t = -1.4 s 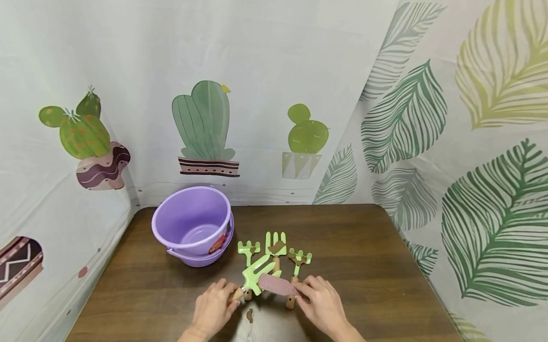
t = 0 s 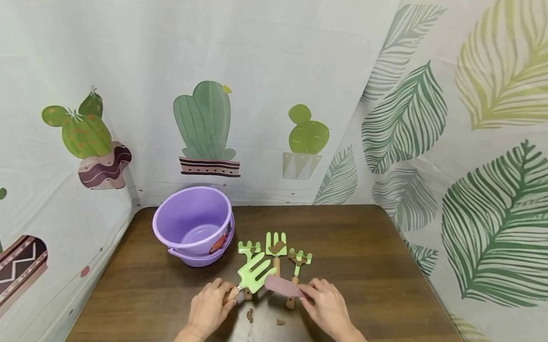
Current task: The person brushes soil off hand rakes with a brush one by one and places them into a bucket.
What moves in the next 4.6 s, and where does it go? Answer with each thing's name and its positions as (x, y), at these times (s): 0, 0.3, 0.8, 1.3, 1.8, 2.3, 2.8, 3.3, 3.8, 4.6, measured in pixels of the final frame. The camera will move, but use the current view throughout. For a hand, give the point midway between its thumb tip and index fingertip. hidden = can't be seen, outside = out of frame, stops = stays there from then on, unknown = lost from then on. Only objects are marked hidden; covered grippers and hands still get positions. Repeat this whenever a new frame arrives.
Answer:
pink brush: (287, 288) (291, 286) (299, 285) (304, 284) (306, 281) (309, 280) (309, 280) (310, 280) (308, 282) hidden
green hand fork with wooden handle: (245, 281) (243, 282) (239, 283) (235, 280) (229, 276) (219, 270) (214, 261) (209, 248) (202, 236) (193, 220)
left hand: (235, 297) (233, 298) (229, 298) (224, 295) (215, 290) (205, 282) (200, 275) (193, 262) (186, 248) (178, 232)
right hand: (302, 295) (305, 293) (312, 293) (318, 294) (321, 292) stops

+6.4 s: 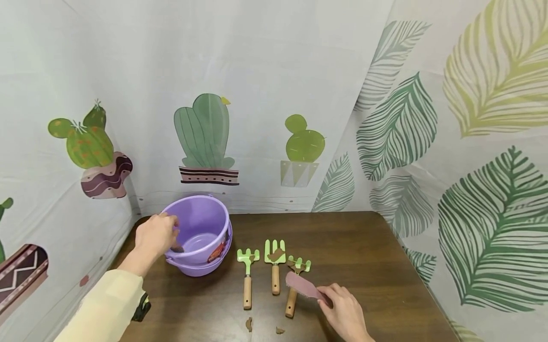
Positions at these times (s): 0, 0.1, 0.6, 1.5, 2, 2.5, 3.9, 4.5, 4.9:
left hand: (177, 230) (177, 229) (179, 230) (194, 231) (212, 239) (229, 251) (245, 281) (249, 287) (247, 290)

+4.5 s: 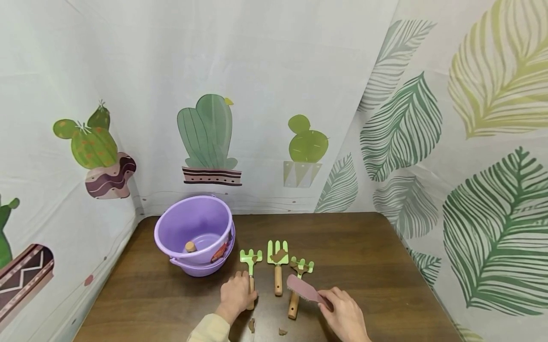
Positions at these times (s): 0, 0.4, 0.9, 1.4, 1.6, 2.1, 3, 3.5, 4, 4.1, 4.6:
pink brush: (307, 291) (306, 290) (307, 290) (308, 291) (308, 291) (309, 291) (308, 289) (303, 289) (290, 283) (288, 283) (283, 279)
small green hand rake with wooden handle: (251, 276) (250, 276) (247, 275) (246, 274) (245, 274) (246, 274) (249, 274) (251, 278) (256, 281) (257, 283) (259, 285)
left hand: (252, 288) (249, 291) (247, 285) (244, 282) (242, 284) (240, 286) (240, 290) (241, 294) (247, 298) stops
right hand: (321, 302) (321, 302) (321, 303) (322, 303) (323, 303) (323, 303) (322, 300) (317, 299) (304, 293) (301, 291) (297, 288)

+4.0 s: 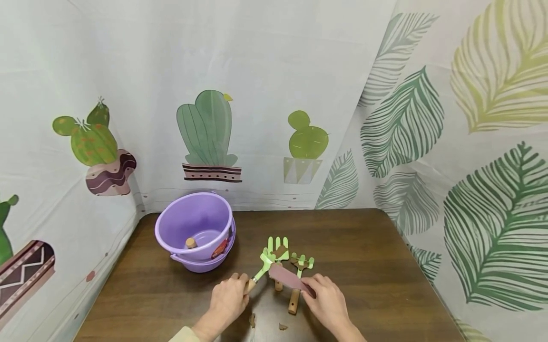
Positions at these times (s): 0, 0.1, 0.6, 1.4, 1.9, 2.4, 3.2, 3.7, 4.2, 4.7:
pink brush: (290, 279) (288, 279) (283, 275) (278, 270) (280, 273) (284, 282) (276, 276) (279, 278) (284, 286) (282, 282)
small green hand rake with wooden handle: (256, 277) (257, 279) (259, 281) (255, 274) (254, 274) (249, 275) (252, 279) (251, 276) (245, 276) (245, 276)
left hand: (247, 293) (248, 294) (249, 296) (245, 289) (244, 289) (239, 290) (243, 293) (241, 290) (235, 290) (235, 291)
right hand: (304, 289) (301, 287) (297, 284) (290, 281) (292, 285) (297, 292) (288, 286) (291, 289) (296, 295) (296, 292)

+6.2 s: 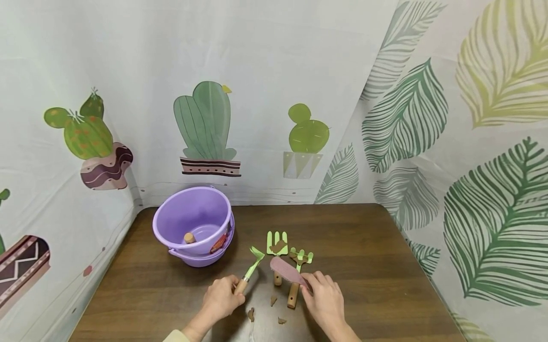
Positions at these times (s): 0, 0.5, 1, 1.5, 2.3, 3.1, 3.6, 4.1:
pink brush: (290, 274) (290, 273) (289, 274) (288, 275) (282, 277) (278, 277) stops
right hand: (304, 283) (304, 283) (304, 284) (303, 284) (297, 285) (292, 284) stops

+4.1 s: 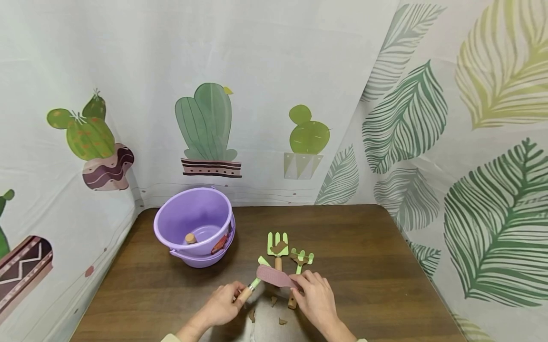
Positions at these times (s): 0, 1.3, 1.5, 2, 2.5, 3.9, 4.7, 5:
pink brush: (278, 278) (279, 278) (279, 278) (278, 281) (281, 281) (279, 283) (292, 280) (289, 279)

